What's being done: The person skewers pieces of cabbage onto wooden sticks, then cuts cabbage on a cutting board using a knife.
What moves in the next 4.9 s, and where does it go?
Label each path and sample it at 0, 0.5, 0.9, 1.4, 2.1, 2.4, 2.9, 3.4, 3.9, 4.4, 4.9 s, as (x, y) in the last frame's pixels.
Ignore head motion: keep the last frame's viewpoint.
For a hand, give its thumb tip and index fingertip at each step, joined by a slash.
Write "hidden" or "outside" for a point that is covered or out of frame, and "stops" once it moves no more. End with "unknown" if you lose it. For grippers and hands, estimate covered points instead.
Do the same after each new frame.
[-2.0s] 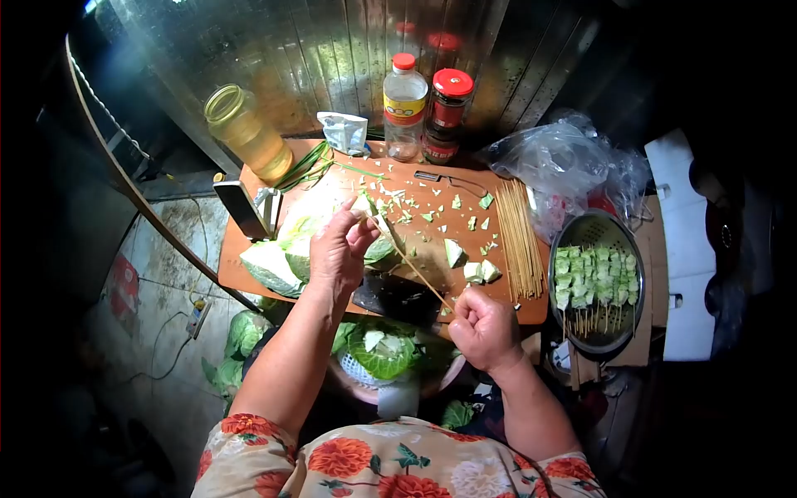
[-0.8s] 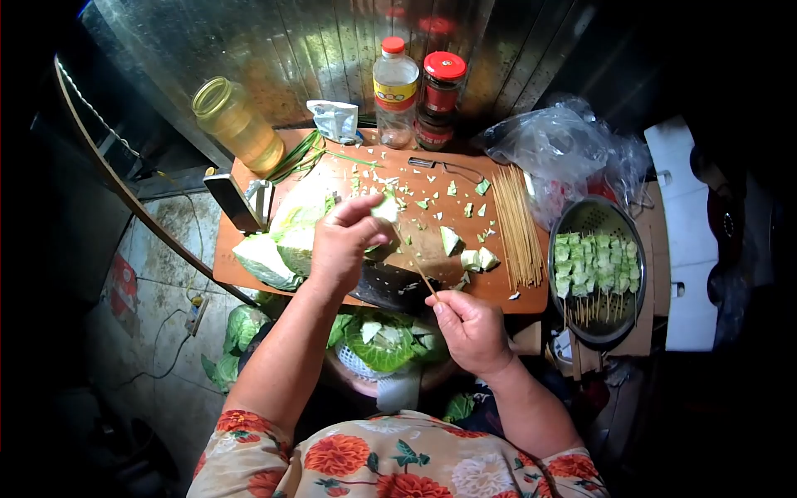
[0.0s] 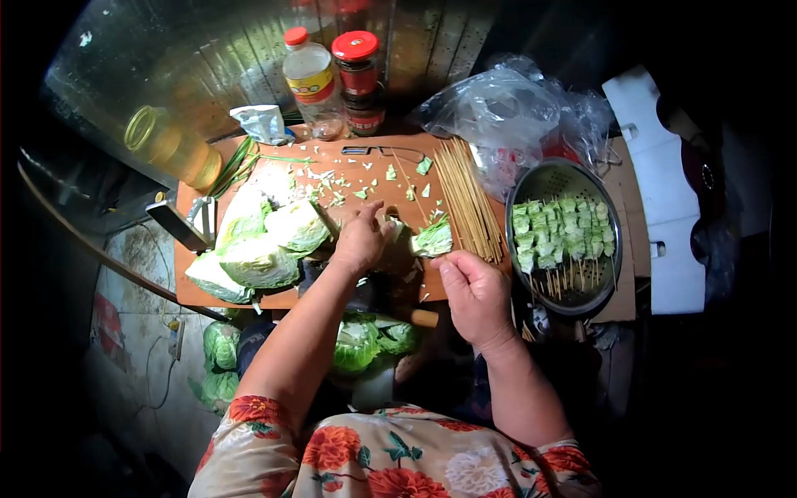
wooden skewer: (420, 209) (421, 208) (401, 233) (372, 233) (410, 226) (417, 224) (484, 186) (483, 186) (372, 235) (362, 231) (393, 225)
leafy green cabbage piece: (432, 239) (438, 241) (418, 255) (399, 266) (421, 254) (432, 253) (493, 223) (492, 226) (401, 269) (393, 269) (412, 255)
triangular cabbage piece: (394, 228) (380, 209) (368, 191) (337, 173) (420, 224) (429, 226) (489, 195) (489, 199) (391, 246) (381, 247) (405, 230)
small pale cabbage piece: (439, 242) (439, 242) (439, 242) (439, 242) (439, 242) (439, 242) (439, 242) (397, 217) (337, 181) (322, 173) (391, 209)
left hand: (390, 224)/(379, 205) (386, 233)/(380, 225) (361, 192)/(362, 191) (334, 183)/(323, 169) (398, 228)/(400, 218) (412, 235)/(412, 223) (436, 232)/(424, 217) (448, 258)/(442, 236) (323, 189)/(322, 179) (322, 184)/(312, 162) (375, 217)/(376, 201)
right hand: (444, 264)/(437, 264) (449, 267)/(444, 266) (432, 280)/(429, 282) (412, 289)/(410, 290) (430, 278)/(424, 282) (438, 276)/(431, 279) (496, 251)/(481, 254) (493, 258)/(483, 259) (419, 293)/(414, 293) (410, 293)/(403, 295) (419, 283)/(413, 284)

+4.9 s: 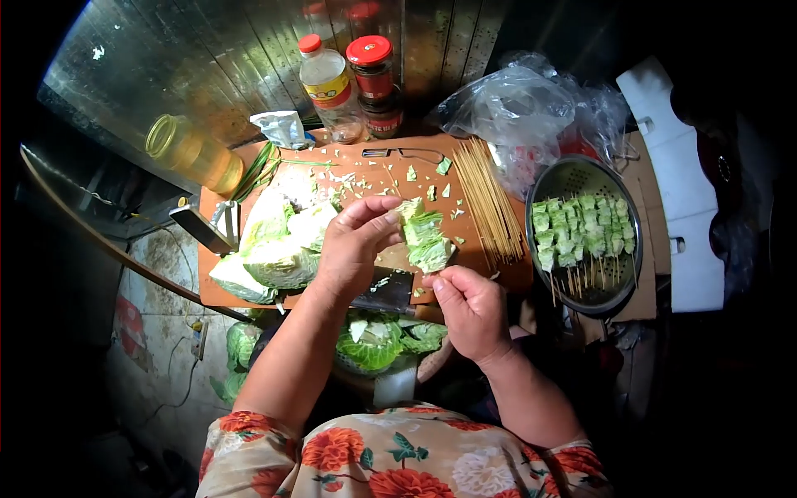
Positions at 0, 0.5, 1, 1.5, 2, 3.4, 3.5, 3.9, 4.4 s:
wooden skewer: (412, 224) (445, 201) (466, 199) (446, 207) (452, 199) (330, 245) (318, 246) (302, 249) (312, 252)
leafy green cabbage piece: (431, 254) (460, 236) (479, 235) (465, 242) (472, 237) (372, 282) (360, 283) (348, 286) (349, 293)
triangular cabbage piece: (423, 229) (453, 211) (472, 210) (456, 218) (461, 212) (354, 263) (343, 263) (329, 268) (334, 273)
small pale cabbage piece: (410, 209) (442, 189) (463, 187) (443, 197) (447, 190) (325, 248) (311, 249) (298, 256) (306, 259)
small pale cabbage piece: (441, 248) (441, 248) (444, 249) (410, 202) (409, 210) (281, 194) (266, 198) (238, 210) (255, 212)
left hand: (395, 217)/(395, 202) (387, 204)/(387, 183) (439, 255)/(427, 244) (398, 199)/(400, 200) (397, 204)/(398, 206) (283, 200)/(288, 187) (271, 204)/(273, 188) (258, 214)/(254, 187) (275, 218)/(270, 190)
right hand: (438, 281)/(432, 282) (468, 261)/(453, 269) (486, 262)/(469, 269) (476, 269)/(463, 275) (481, 265)/(466, 270) (393, 311)/(386, 315) (381, 311)/(375, 315) (367, 311)/(363, 317) (368, 318)/(361, 326)

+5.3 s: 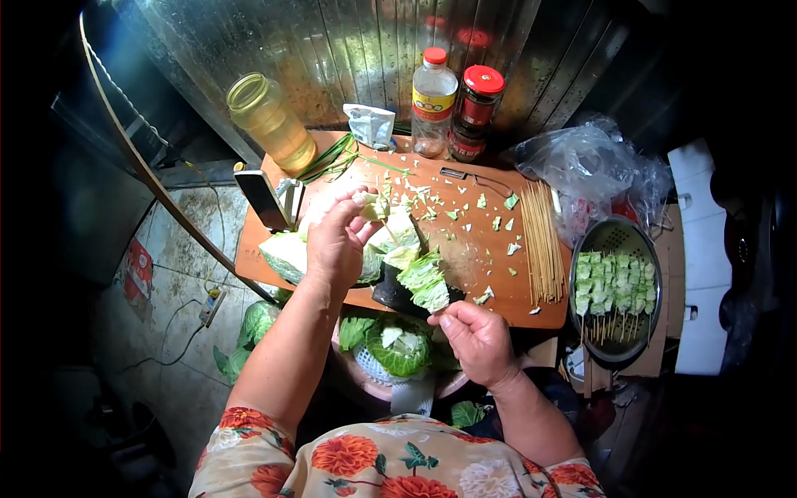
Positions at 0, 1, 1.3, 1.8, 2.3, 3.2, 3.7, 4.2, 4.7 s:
wooden skewer: (402, 250) (426, 253) (422, 248) (402, 247) (377, 236) (381, 242) (383, 245) stops
leafy green cabbage piece: (431, 294) (440, 290) (438, 287) (417, 273) (398, 265) hidden hidden hidden (407, 269)
triangular cabbage piece: (421, 273) (436, 268) (430, 264) (412, 250) (393, 243) hidden hidden hidden (398, 250)
small pale cabbage piece: (402, 255) (428, 250) (421, 246) (398, 237) (375, 232) hidden hidden hidden (384, 237)
small pale cabbage piece: (374, 207) (417, 234) (410, 229) (386, 220) (359, 220) hidden hidden hidden (366, 228)
dark cleaver with wooden handle: (398, 291) (398, 291) (398, 291) (398, 291) (417, 294) (377, 274) (398, 262) (390, 265) (417, 251)
left hand: (356, 200)/(359, 189) (407, 239)/(413, 219) (381, 231)/(382, 193) (385, 246)/(384, 222) (372, 243)/(369, 218) (394, 260)/(393, 246) (405, 262)/(390, 232) (407, 255)/(396, 242) (381, 251)/(367, 211)
right hand: (443, 320)/(435, 325) (448, 311)/(438, 317) (447, 312)/(434, 315) (452, 301)/(450, 299) (454, 328)/(459, 296) (438, 333)/(446, 302) (442, 334)/(454, 302) (441, 337)/(453, 303) (450, 323)/(457, 304)

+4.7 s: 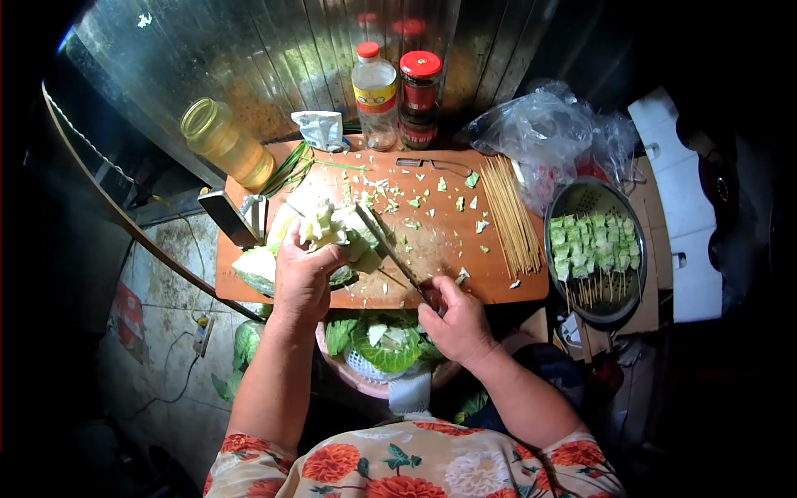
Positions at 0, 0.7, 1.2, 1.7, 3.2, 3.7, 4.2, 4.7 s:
wooden skewer: (341, 243) (361, 247) (345, 245) (330, 243) (352, 252) (378, 254) (385, 260) (385, 264)
leafy green cabbage piece: (366, 260) (388, 271) hidden hidden (371, 273) (385, 286) (394, 292) (401, 296)
triangular cabbage piece: (355, 243) hidden hidden hidden (359, 257) (385, 269) (393, 272) (391, 276)
small pale cabbage piece: (339, 233) (358, 240) hidden hidden (345, 244) (377, 251) (384, 256) (383, 260)
small pale cabbage piece: (320, 227) (338, 229) (327, 229) (317, 229) (329, 232) (374, 236) (378, 238) (377, 246)
dark cleaver with wooden handle: (386, 245) (427, 219) (365, 261) (370, 255) (400, 243) (441, 246) (428, 249) (428, 249)
left hand: (337, 246)/(320, 210) (372, 260)/(361, 222) (369, 250)/(355, 223) (347, 244)/(339, 218) (347, 265)/(338, 221) (377, 273)/(366, 213) (383, 279)/(368, 221) (355, 233)/(361, 229)
right hand: (422, 308)/(427, 289) (427, 299)/(436, 290) (419, 324)/(420, 285) (415, 319)/(417, 288) (426, 305)/(430, 294) (454, 299)/(462, 268) (406, 322)/(398, 313) (416, 321)/(417, 319)

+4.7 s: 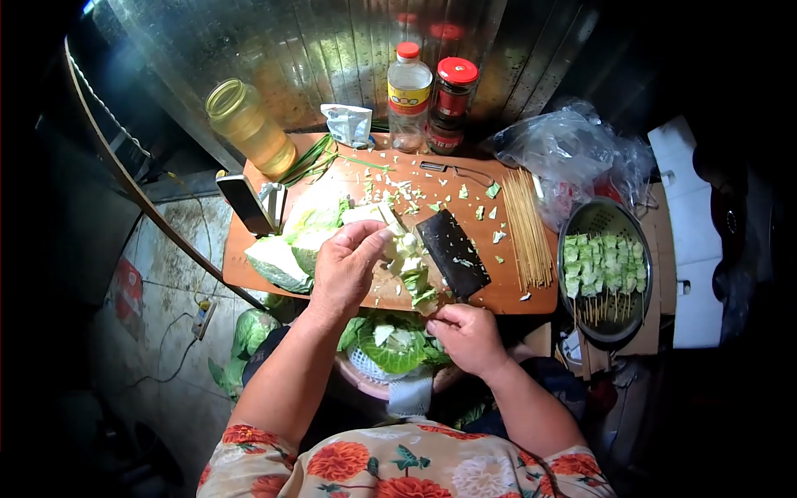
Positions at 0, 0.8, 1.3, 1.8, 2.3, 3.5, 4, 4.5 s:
wooden skewer: (410, 265) (396, 270) (405, 276) (420, 276) (451, 249) (497, 254) stops
leafy green cabbage piece: (423, 299) (418, 308) (422, 313) (431, 311) (460, 273) (497, 265) stops
triangular cabbage piece: (415, 278) (405, 285) (412, 292) (422, 286) (455, 254) (496, 251) stops
small pale cabbage piece: (408, 261) (398, 274) (406, 277) (420, 269) (451, 239) (494, 237) stops
small pale cabbage piece: (403, 247) (393, 257) (400, 260) (417, 252) (447, 222) (491, 224) stops
dark cleaver with wooden handle: (452, 254) (452, 254) (452, 254) (452, 254) (452, 254) (457, 251) (421, 341) (457, 250)
large cabbage wedge: (366, 219) (366, 219) (366, 219) (366, 219) (366, 219) (387, 235) (379, 226) (427, 284)
left hand: (384, 232)/(389, 228) (357, 216)/(360, 212) (373, 230)/(375, 218) (397, 254)/(405, 239) (385, 253)/(383, 209) (380, 234)/(358, 209) (369, 225)/(349, 205) (410, 286)/(397, 272)
right hand: (432, 325)/(433, 323) (429, 336)/(431, 332) (429, 342)/(427, 338) (432, 341)/(428, 340) (460, 302)/(455, 301) (473, 315)/(479, 283) (487, 363)/(471, 341) (470, 308)/(477, 283)

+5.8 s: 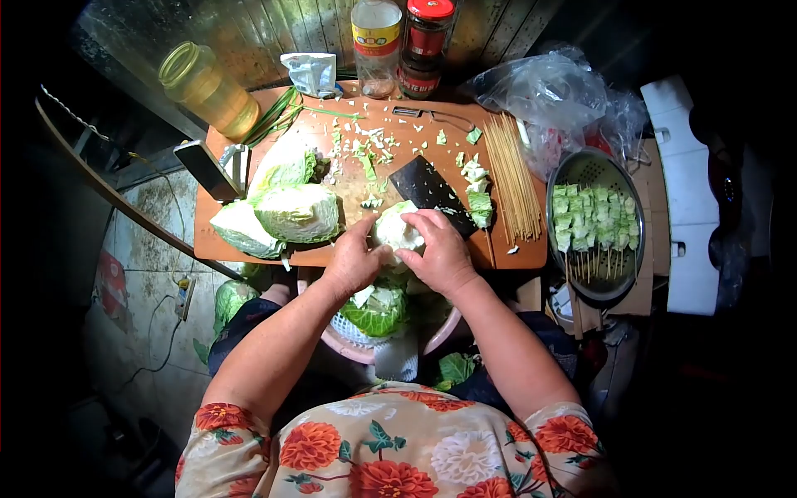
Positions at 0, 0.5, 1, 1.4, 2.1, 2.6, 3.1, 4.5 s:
large cabbage wedge: (397, 229) (398, 228) (400, 230) (400, 230) (408, 231) stops
left hand: (387, 251)/(376, 218) (397, 245)/(381, 216) (394, 249)/(380, 219) (393, 249)/(383, 221) (394, 245)/(391, 224) (398, 245)/(391, 228) (395, 246)/(388, 219) (420, 251)/(412, 226)
right hand: (402, 251)/(407, 219) (406, 247)/(409, 218) (411, 247)/(411, 219) (413, 245)/(412, 218) (405, 241)/(418, 213) (408, 245)/(421, 215) (419, 239)/(425, 214) (421, 237)/(428, 220)

